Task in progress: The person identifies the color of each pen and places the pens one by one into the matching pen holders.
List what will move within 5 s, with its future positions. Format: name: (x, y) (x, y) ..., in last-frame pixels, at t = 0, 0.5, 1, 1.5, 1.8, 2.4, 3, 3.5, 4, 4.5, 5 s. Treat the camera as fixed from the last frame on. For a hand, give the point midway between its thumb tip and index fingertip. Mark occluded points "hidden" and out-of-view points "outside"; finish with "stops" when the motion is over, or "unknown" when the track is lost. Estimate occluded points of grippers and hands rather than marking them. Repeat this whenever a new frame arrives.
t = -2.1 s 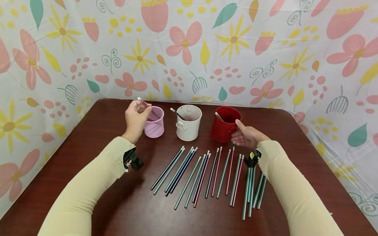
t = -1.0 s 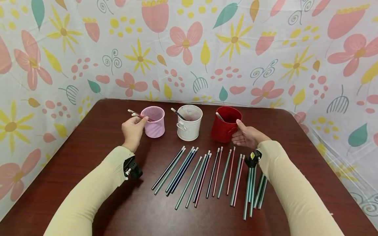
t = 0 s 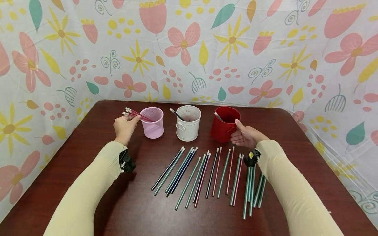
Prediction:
dark blue pencil: (167, 169) (167, 169) (167, 169) (167, 169) (168, 169) (166, 165) (172, 154) (173, 135) (169, 103) (177, 108) (180, 113)
left hand: (145, 117) (153, 133) (172, 155) (177, 162) (179, 163) (177, 159) (184, 148) (184, 126) (176, 101) (182, 105) (186, 114)

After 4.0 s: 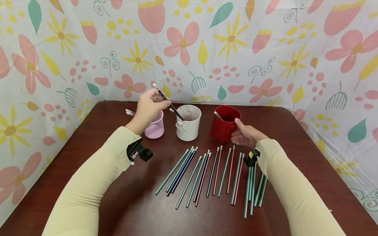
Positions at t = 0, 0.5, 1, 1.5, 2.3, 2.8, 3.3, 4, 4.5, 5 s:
dark blue pencil: (168, 102) (177, 107) (180, 112) (179, 114) (178, 115) (178, 115) (178, 115) (178, 115) (178, 115) hidden
green pencil: (172, 172) (172, 172) (172, 172) (172, 172) (172, 172) (172, 172) (173, 173) (175, 172) (189, 159) (198, 130)
left hand: (175, 101) (182, 105) (186, 113) (187, 116) (185, 118) (189, 145) (187, 159) (189, 160) (197, 144) (199, 122)

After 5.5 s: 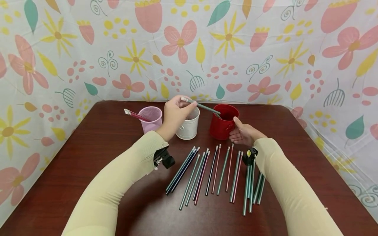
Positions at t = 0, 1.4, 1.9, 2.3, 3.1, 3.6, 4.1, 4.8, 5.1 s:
green pencil: (201, 106) (218, 116) (218, 116) (219, 116) (217, 115) (217, 115) (217, 115) hidden hidden
green pencil: (180, 172) (180, 172) (180, 172) (180, 172) (180, 172) (180, 173) (180, 172) (181, 157) (184, 150)
left hand: (201, 104) (222, 116) (220, 117) (221, 116) (196, 152) (196, 156) (195, 157) (200, 144) (204, 138)

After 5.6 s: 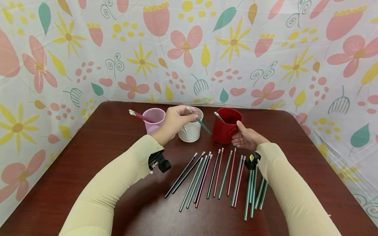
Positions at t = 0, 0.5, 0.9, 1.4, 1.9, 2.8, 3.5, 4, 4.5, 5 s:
green pencil: (200, 121) (210, 114) (215, 111) (218, 112) (220, 117) (222, 120) (220, 118) (219, 117) (219, 117) hidden
left hand: (203, 115) (211, 107) (219, 106) (221, 105) (224, 113) (225, 118) (223, 121) (207, 146) (197, 156) (199, 156)

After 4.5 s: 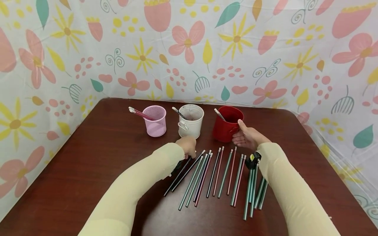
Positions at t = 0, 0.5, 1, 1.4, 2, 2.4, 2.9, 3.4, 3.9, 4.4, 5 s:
dark blue pencil: (179, 174) (177, 169) (178, 159) (179, 146) (179, 115) (183, 98) (190, 109) (189, 111) (184, 116) (180, 113) (180, 112)
left hand: (198, 155) (199, 155) (202, 147) (198, 130) (184, 100) (185, 89) (191, 101) (191, 106) (189, 114) (186, 116) (188, 128)

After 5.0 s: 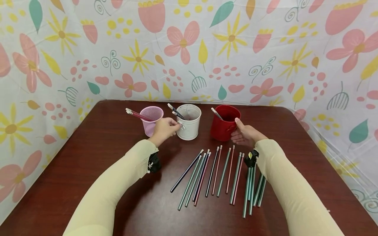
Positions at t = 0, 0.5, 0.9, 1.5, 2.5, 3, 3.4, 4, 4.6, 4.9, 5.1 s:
dark blue pencil: (187, 170) (187, 170) (187, 171) (184, 169) (183, 126) (170, 93) (173, 88) (184, 109) (184, 111) stops
left hand: (186, 127) (194, 162) (198, 164) (198, 164) (191, 123) (177, 92) (179, 88) (189, 108) (190, 115) stops

